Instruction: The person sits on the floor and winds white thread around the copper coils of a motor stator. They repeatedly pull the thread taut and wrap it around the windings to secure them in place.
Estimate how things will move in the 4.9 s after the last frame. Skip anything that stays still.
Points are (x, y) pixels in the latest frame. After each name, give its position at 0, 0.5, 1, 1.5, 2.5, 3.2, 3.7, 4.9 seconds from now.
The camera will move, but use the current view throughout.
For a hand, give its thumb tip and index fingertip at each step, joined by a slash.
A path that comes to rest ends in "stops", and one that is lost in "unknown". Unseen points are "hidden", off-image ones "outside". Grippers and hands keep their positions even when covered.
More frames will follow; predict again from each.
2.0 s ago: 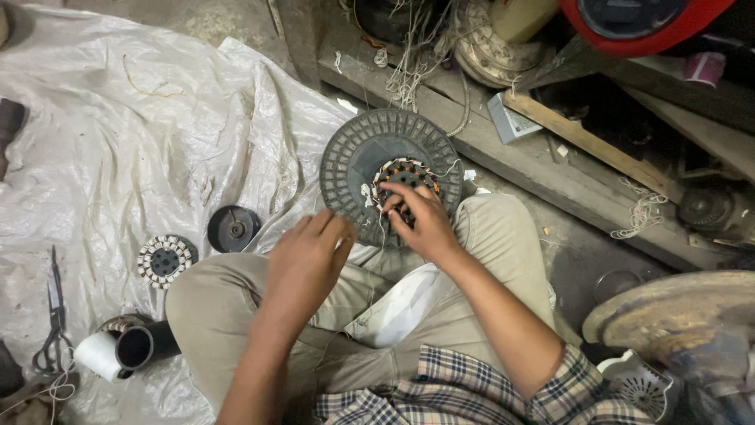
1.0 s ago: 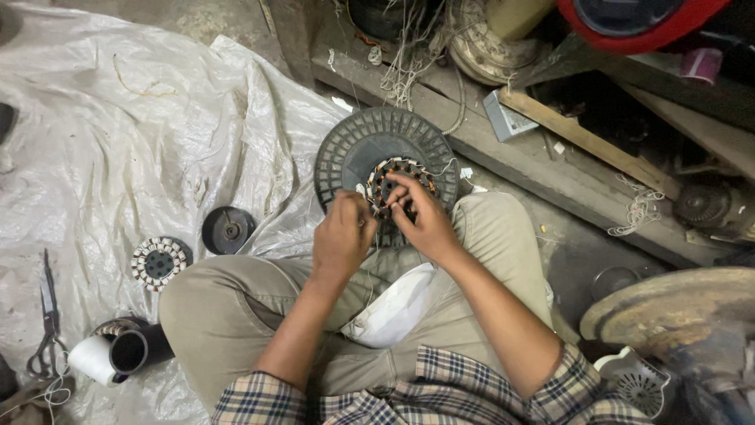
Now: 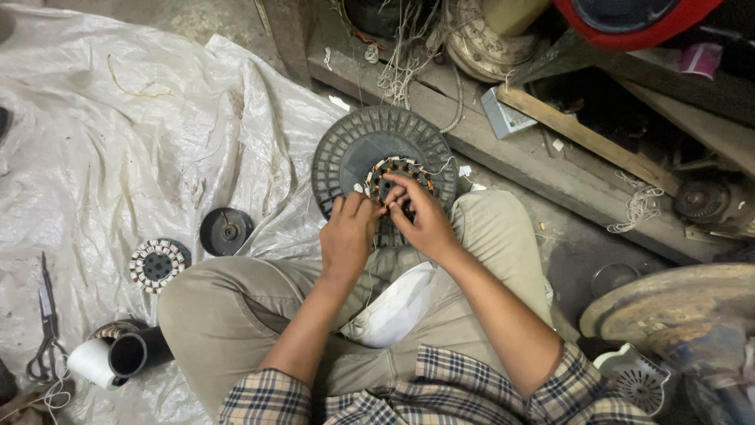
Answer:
white thread: (377, 218) (377, 231) (375, 236) (376, 225) (392, 204) (393, 213) (412, 199) (418, 189)
left hand: (381, 211)/(372, 211) (380, 214)/(370, 212) (371, 205)/(375, 217) (379, 220)/(372, 220) (384, 208)/(378, 214) (372, 210)/(376, 234) (367, 196)/(365, 231) (340, 185)/(334, 212)
right hand: (393, 207)/(388, 177) (392, 209)/(387, 178) (393, 207)/(387, 178) (387, 220)/(378, 189) (403, 198)/(398, 195) (418, 183)/(413, 168) (416, 192)/(473, 160) (532, 149)/(532, 119)

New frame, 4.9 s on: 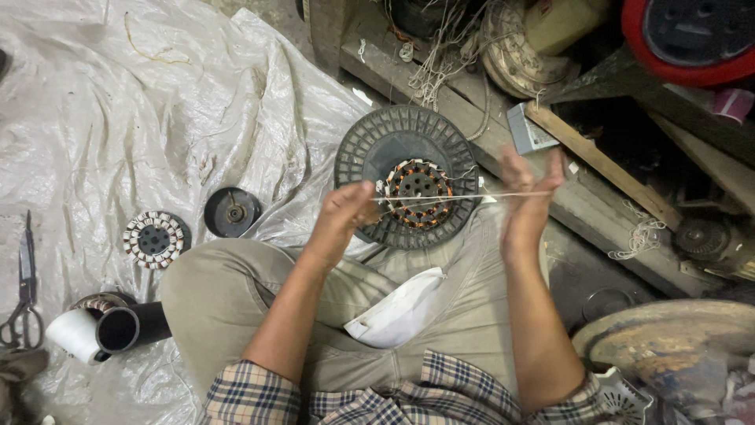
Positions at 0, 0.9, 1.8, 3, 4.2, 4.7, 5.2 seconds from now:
white thread: (442, 197) (350, 209) (393, 221) (405, 220) (394, 218) (403, 218) (411, 222)
left hand: (365, 182)/(354, 209) (246, 182)/(238, 189) (383, 216)/(375, 205) (409, 226)/(400, 221) (388, 203)/(381, 207) (394, 208)/(393, 215) (376, 217)/(403, 212)
right hand: (561, 174)/(559, 144) (388, 230)/(431, 167) (409, 225)/(409, 217) (424, 194)/(422, 190) (407, 225)/(407, 207) (410, 215)/(416, 199) (431, 193)/(428, 181)

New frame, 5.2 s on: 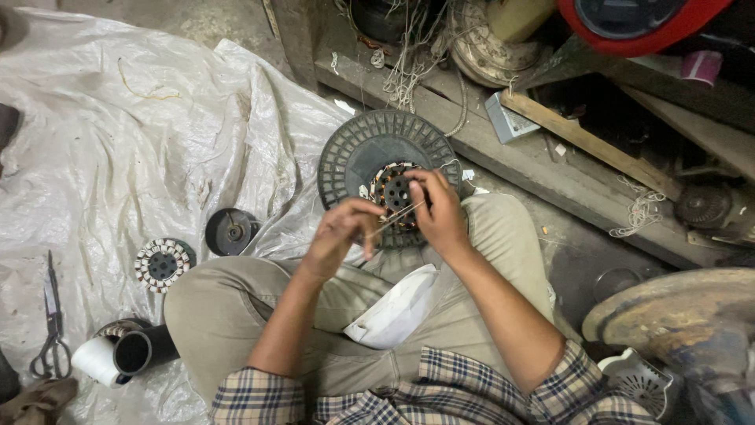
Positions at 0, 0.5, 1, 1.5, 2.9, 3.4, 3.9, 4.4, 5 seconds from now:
white thread: (395, 218) (398, 215) (349, 175) (342, 217) (384, 215) (384, 217) (386, 218) (358, 227) (225, 197)
left hand: (355, 217)/(384, 209) (312, 189)/(339, 195) (195, 176)/(189, 159) (240, 195)/(216, 188) (386, 222)/(376, 201) (383, 210)/(377, 212) (393, 231)/(385, 223) (304, 254)/(325, 261) (6, 171)/(51, 151)
right hand: (414, 188)/(410, 176) (450, 193)/(503, 142) (437, 191)/(473, 153) (391, 222)/(381, 186) (398, 208)/(396, 172) (397, 208)/(391, 185) (397, 208)/(390, 188) (394, 219)/(383, 199) (391, 220)/(380, 202)

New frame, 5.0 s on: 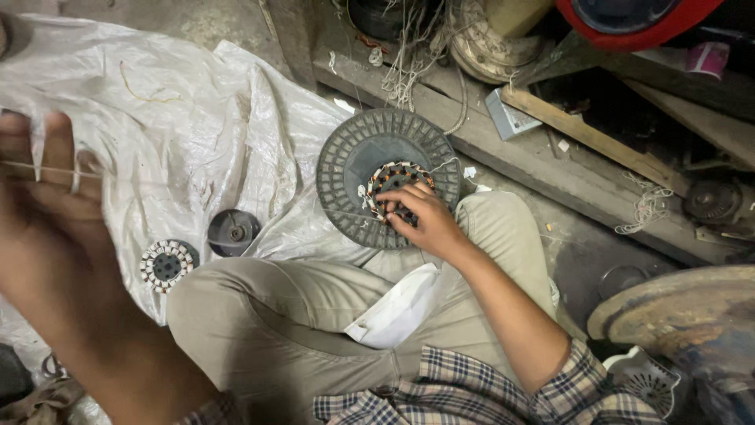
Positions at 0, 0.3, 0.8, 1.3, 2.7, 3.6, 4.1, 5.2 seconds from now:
white thread: (224, 198) (339, 214) (376, 217) (379, 223) (376, 219) (359, 225) (269, 226) (375, 220)
left hand: (7, 178)/(52, 157) (194, 218)/(189, 229) (374, 224)/(368, 208) (371, 228)/(361, 218) (369, 208)/(367, 210) (321, 233)/(334, 262) (64, 243)/(38, 254) (372, 228)/(367, 219)
right hand: (391, 218)/(379, 200) (392, 224)/(373, 190) (390, 224)/(379, 177) (398, 222)/(389, 171) (399, 205)/(393, 181) (395, 209)/(386, 190) (391, 219)/(377, 196) (394, 220)/(377, 187)

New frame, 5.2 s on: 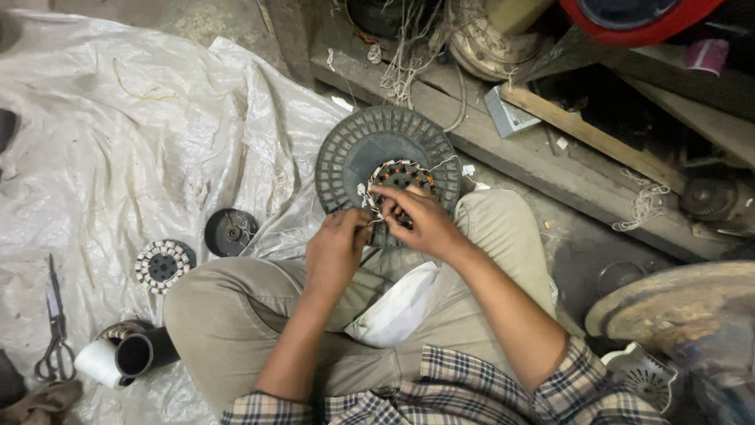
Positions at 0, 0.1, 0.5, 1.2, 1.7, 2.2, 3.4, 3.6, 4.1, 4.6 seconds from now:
white thread: (373, 221) (373, 222) (385, 219) (383, 216) (372, 224) (223, 210) (386, 215) (382, 216) (375, 219) (383, 214)
left hand: (370, 229)/(365, 219) (367, 231)/(361, 224) (391, 226)/(385, 213) (387, 220)/(378, 217) (353, 226)/(366, 257) outside/(2, 171) (382, 221)/(379, 217) (375, 216)/(371, 212) (374, 216)/(366, 209) (380, 216)/(375, 212)
right hand: (391, 221)/(375, 188) (390, 223)/(374, 192) (401, 197)/(395, 172) (396, 202)/(388, 186) (393, 204)/(384, 189) (391, 209)/(383, 195) stops

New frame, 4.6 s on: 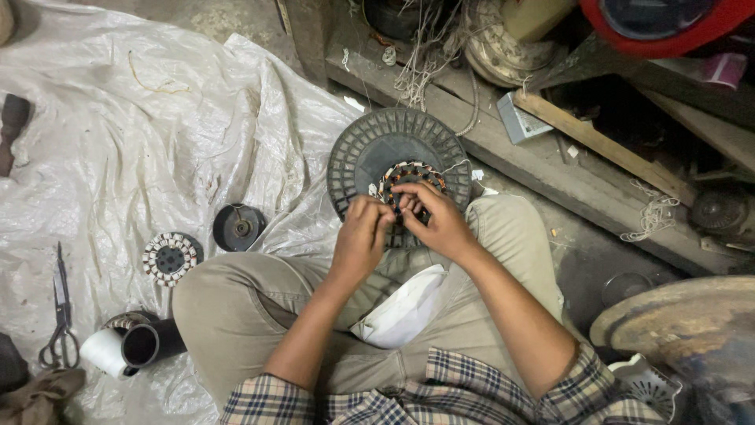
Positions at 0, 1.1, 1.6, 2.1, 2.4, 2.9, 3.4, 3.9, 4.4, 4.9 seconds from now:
white thread: (393, 214) (389, 212) (395, 209) (369, 176) (387, 162) (354, 208) (362, 202) stops
motor stator with copper coils: (414, 194) (410, 190) (417, 199) (417, 199) (417, 199) (417, 199) (408, 199) (414, 210) (423, 222) (426, 229)
left hand: (389, 216)/(385, 212) (383, 206)/(377, 205) (344, 194)/(378, 222) (263, 191)/(311, 233) (284, 196)/(281, 147) (237, 175)/(219, 161) (327, 206)/(294, 190) (358, 236)/(345, 225) (365, 244)/(350, 234) (386, 256)/(368, 243)
right hand: (401, 213)/(393, 190) (396, 217)/(398, 208) (414, 198)/(411, 181) (431, 183)/(415, 172) (449, 191)/(449, 169) (485, 182)/(477, 161) (405, 197)/(398, 187) (407, 202)/(401, 190) stops

